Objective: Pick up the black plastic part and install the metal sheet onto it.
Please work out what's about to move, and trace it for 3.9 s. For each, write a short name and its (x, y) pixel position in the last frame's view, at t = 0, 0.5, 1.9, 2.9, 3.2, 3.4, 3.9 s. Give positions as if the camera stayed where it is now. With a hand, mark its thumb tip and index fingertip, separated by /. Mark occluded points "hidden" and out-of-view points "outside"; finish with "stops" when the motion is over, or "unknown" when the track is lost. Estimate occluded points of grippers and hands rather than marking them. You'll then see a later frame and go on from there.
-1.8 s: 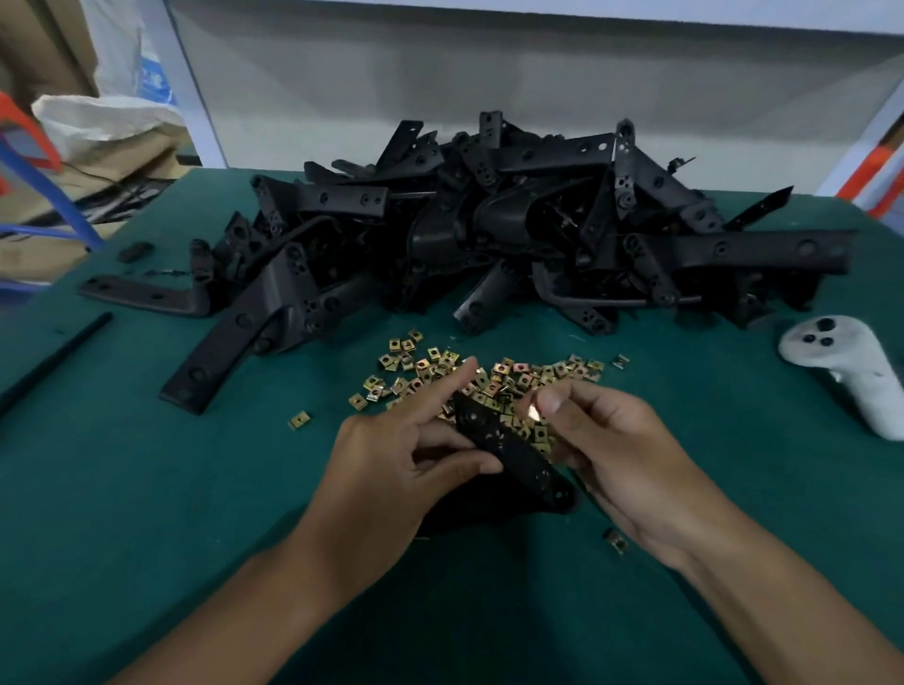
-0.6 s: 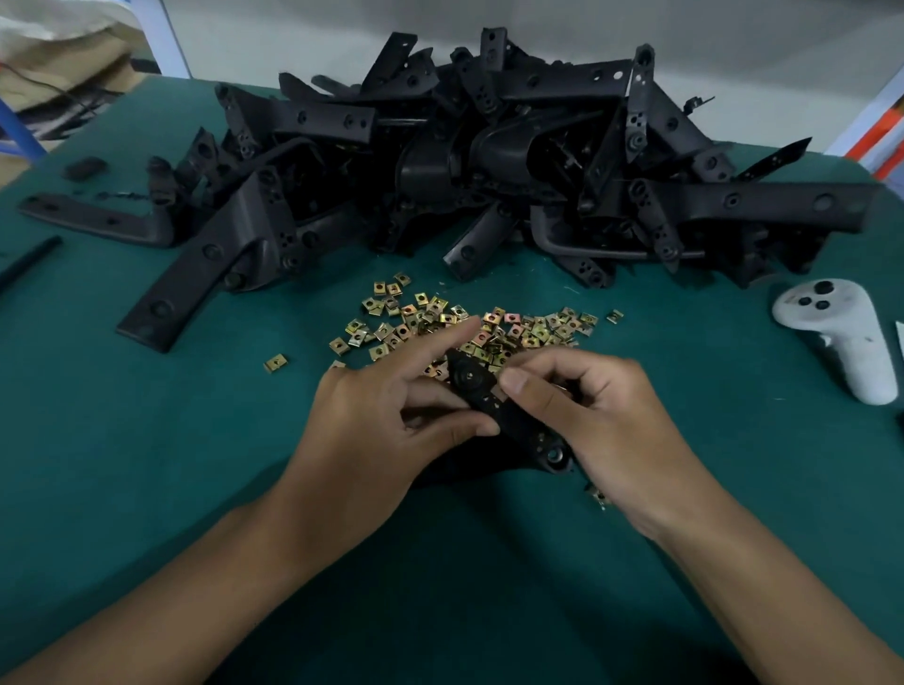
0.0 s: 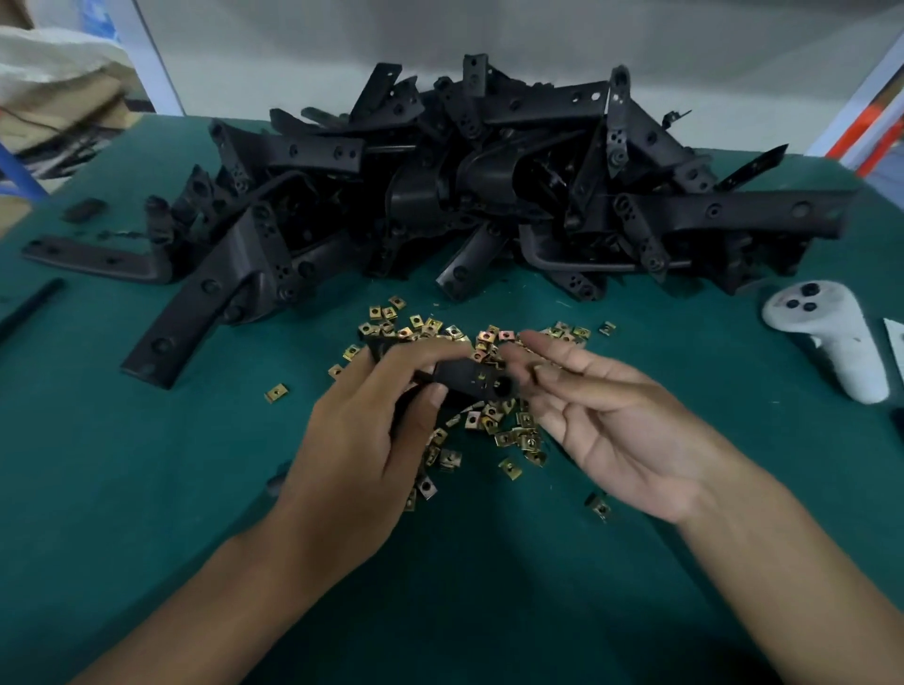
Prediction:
black plastic part: (424, 388) (418, 414) (409, 417) (422, 427) (419, 425) (419, 434) (459, 395)
brass metal clip: (460, 405) (430, 383) (428, 389) (442, 404) (429, 400) (429, 415) (433, 380)
brass metal clip: hidden (522, 376) (486, 407) (505, 417) (500, 396) (501, 404) (501, 385)
left hand: (439, 384)/(465, 337) (472, 422)/(465, 368) (475, 424)/(461, 371) (493, 435)/(471, 381) (491, 422)/(468, 378) (489, 431)/(462, 381) (479, 402)/(467, 349)
right hand: (541, 384)/(512, 342) (532, 377)/(509, 365) (497, 417)/(480, 395) (502, 423)/(497, 420) (495, 405)/(478, 411) (489, 419)/(481, 429) (491, 419)/(492, 358)

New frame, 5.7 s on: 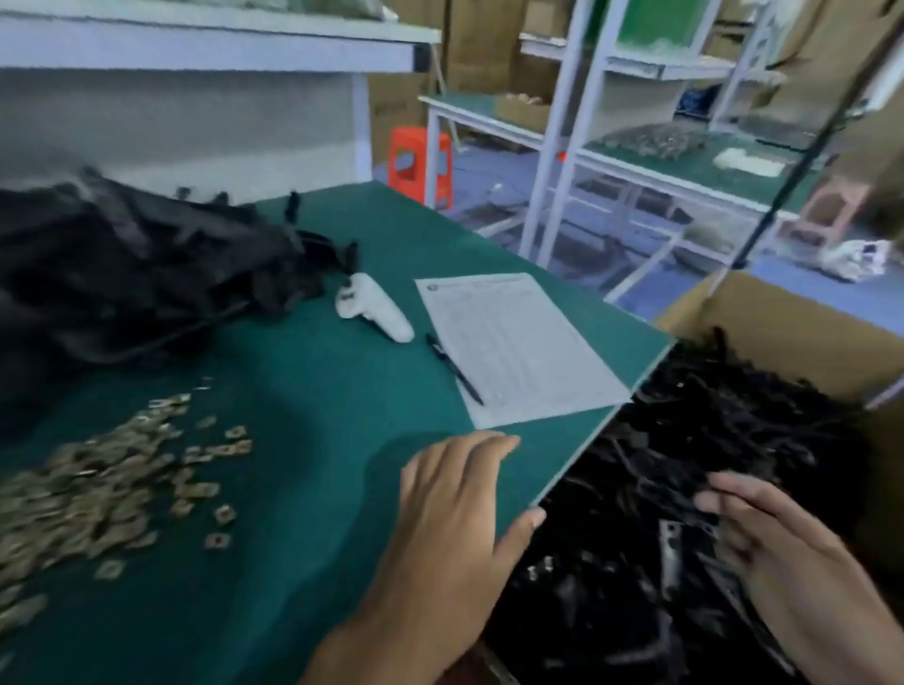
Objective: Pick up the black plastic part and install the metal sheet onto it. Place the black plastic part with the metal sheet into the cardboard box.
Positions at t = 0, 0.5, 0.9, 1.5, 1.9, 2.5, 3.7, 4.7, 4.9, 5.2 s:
brass metal clip: hidden hidden hidden hidden (15, 464) outside outside outside outside outside
brass metal clip: hidden hidden hidden hidden hidden hidden hidden hidden (18, 478) outside

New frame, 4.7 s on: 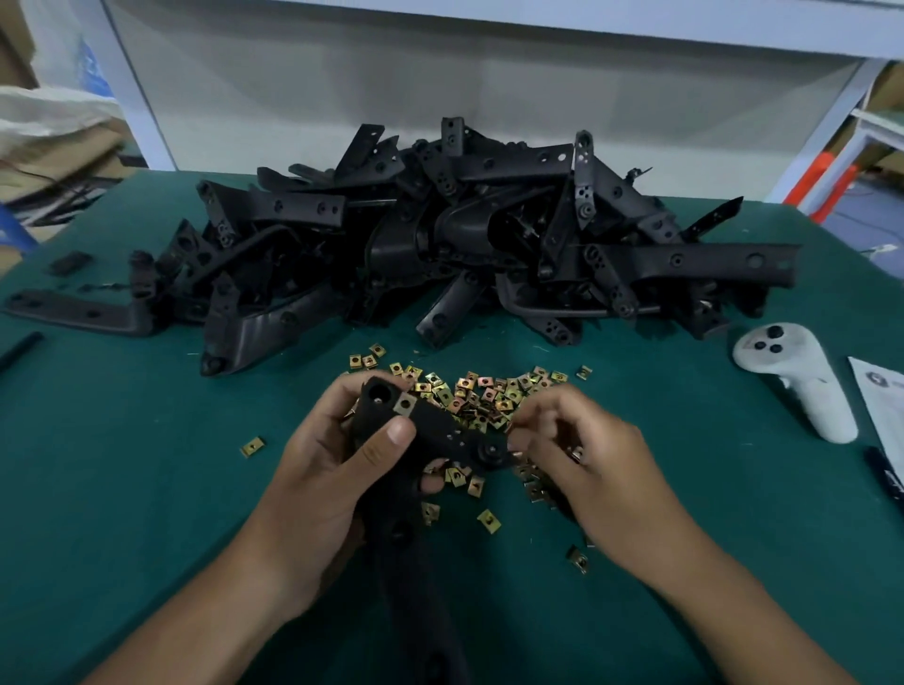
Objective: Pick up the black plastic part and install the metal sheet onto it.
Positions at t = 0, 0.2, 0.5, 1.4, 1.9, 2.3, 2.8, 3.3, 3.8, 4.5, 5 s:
black plastic part: (395, 516) (403, 527) (396, 533) (396, 549) (394, 546) (392, 547) (388, 541) (380, 546) (387, 526) (472, 478) outside
brass metal clip: (405, 404) (427, 421) (432, 428) (430, 440) (427, 435) (428, 436) (424, 431) (421, 431) (404, 408) (440, 401) outside
brass metal clip: hidden (516, 419) (506, 437) (492, 457) (490, 458) (485, 465) (480, 464) (472, 465) (456, 443) (506, 400) outside
left hand: (418, 430)/(411, 402) (436, 443)/(425, 424) (443, 457)/(448, 419) (461, 514)/(456, 462) (457, 512)/(452, 458) (466, 518)/(456, 464) (453, 496)/(451, 464) (451, 495)/(453, 477) (441, 472)/(433, 451) (438, 434)/(435, 419) outside
right hand: (508, 436)/(510, 429) (525, 427)/(499, 412) (511, 449)/(491, 410) (505, 460)/(487, 440) (504, 469)/(487, 451) (493, 471)/(480, 457) (502, 468)/(477, 442) (491, 471)/(479, 436) (502, 465)/(467, 420) (542, 418)/(529, 380) outside

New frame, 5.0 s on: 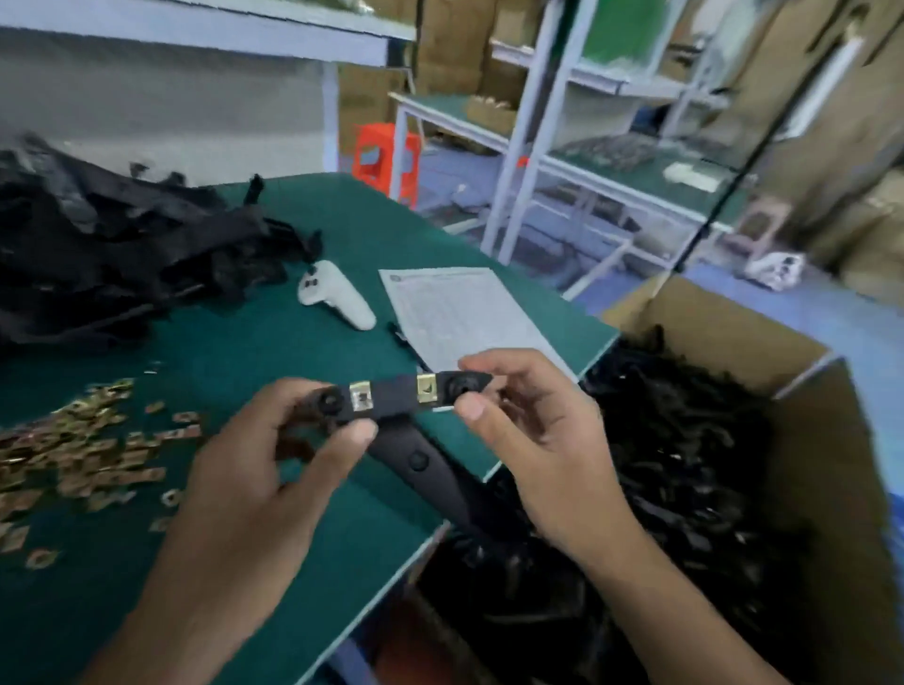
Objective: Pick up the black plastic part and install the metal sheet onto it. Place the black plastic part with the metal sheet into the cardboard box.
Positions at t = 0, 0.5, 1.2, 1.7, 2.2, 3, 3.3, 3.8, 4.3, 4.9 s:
black plastic part: (177, 237) (177, 237) (174, 236) outside outside outside outside outside outside outside
brass metal clip: hidden hidden hidden hidden hidden (59, 452) (37, 431) (33, 424) outside outside

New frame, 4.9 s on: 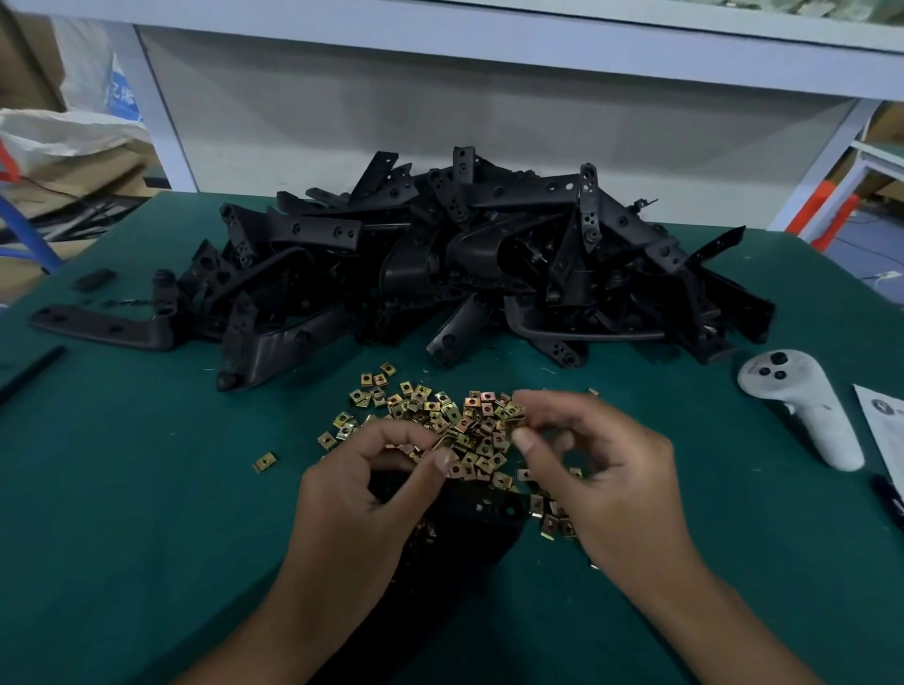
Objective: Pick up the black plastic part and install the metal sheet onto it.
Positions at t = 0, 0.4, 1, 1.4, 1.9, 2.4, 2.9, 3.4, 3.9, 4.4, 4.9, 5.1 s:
black plastic part: (445, 558) (447, 554) (459, 593) (449, 576) (458, 593) (461, 581) (453, 568) (464, 583) (466, 585) (461, 571) (455, 556) (455, 561)
brass metal clip: (511, 415) (517, 424) hidden hidden hidden (509, 442) (513, 435) (502, 468) (502, 480) (492, 466) (480, 471) (480, 474)
handful of brass metal clips: hidden hidden hidden hidden hidden (423, 527) (419, 523) (414, 518) (417, 520) (408, 511) (400, 504) (400, 508)
left hand: (448, 462)/(442, 450) (444, 455)/(438, 442) (473, 487)/(478, 471) (447, 458)/(455, 441) (505, 565)/(476, 472) (497, 536)/(478, 470) (484, 521)/(468, 463) (512, 542)/(490, 475) (501, 543)/(490, 477) (490, 517)/(471, 460) (482, 492)/(457, 445) (484, 493)/(457, 450)
right hand: (518, 435)/(514, 402) (525, 434)/(519, 420) (484, 473)/(469, 464) (497, 466)/(488, 475) (490, 516)/(471, 484) (517, 439)/(501, 443) (522, 426)/(507, 437) (504, 463)/(493, 459) (506, 468)/(495, 469) (514, 453)/(483, 444) (488, 484)/(472, 455) (496, 487)/(471, 460)

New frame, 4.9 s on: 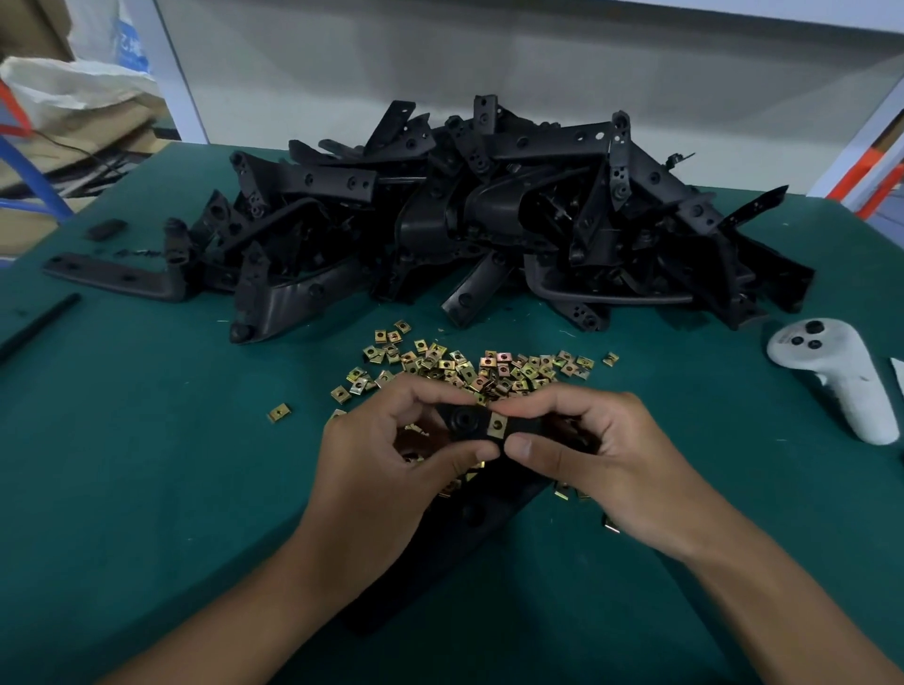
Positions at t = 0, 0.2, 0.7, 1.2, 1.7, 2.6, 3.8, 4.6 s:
black plastic part: (469, 508) (469, 513) (456, 477) (469, 460) (467, 489) (468, 517) (473, 515) (462, 480)
brass metal clip: (497, 425) (497, 428) (449, 381) (442, 380) (432, 411) (455, 432) (457, 432) (438, 403)
brass metal clip: hidden hidden (550, 372) (553, 367) (539, 398) (525, 414) (517, 426) (496, 409)
handful of brass metal clips: (414, 455) (414, 459) (409, 431) (403, 404) (416, 453) (432, 470) (430, 470) hidden
left hand: (498, 446)/(474, 399) (500, 447)/(474, 403) (451, 405)/(431, 367) (472, 406)/(451, 372) (497, 456)/(449, 396) (514, 478)/(478, 414) (520, 477)/(479, 414) (499, 436)/(453, 397)
right hand: (505, 438)/(488, 410) (514, 441)/(488, 414) (570, 412)/(543, 365) (572, 367)/(542, 354) (543, 391)/(528, 388) (529, 404)/(517, 395) (521, 405)/(511, 412) (503, 440)/(490, 387)

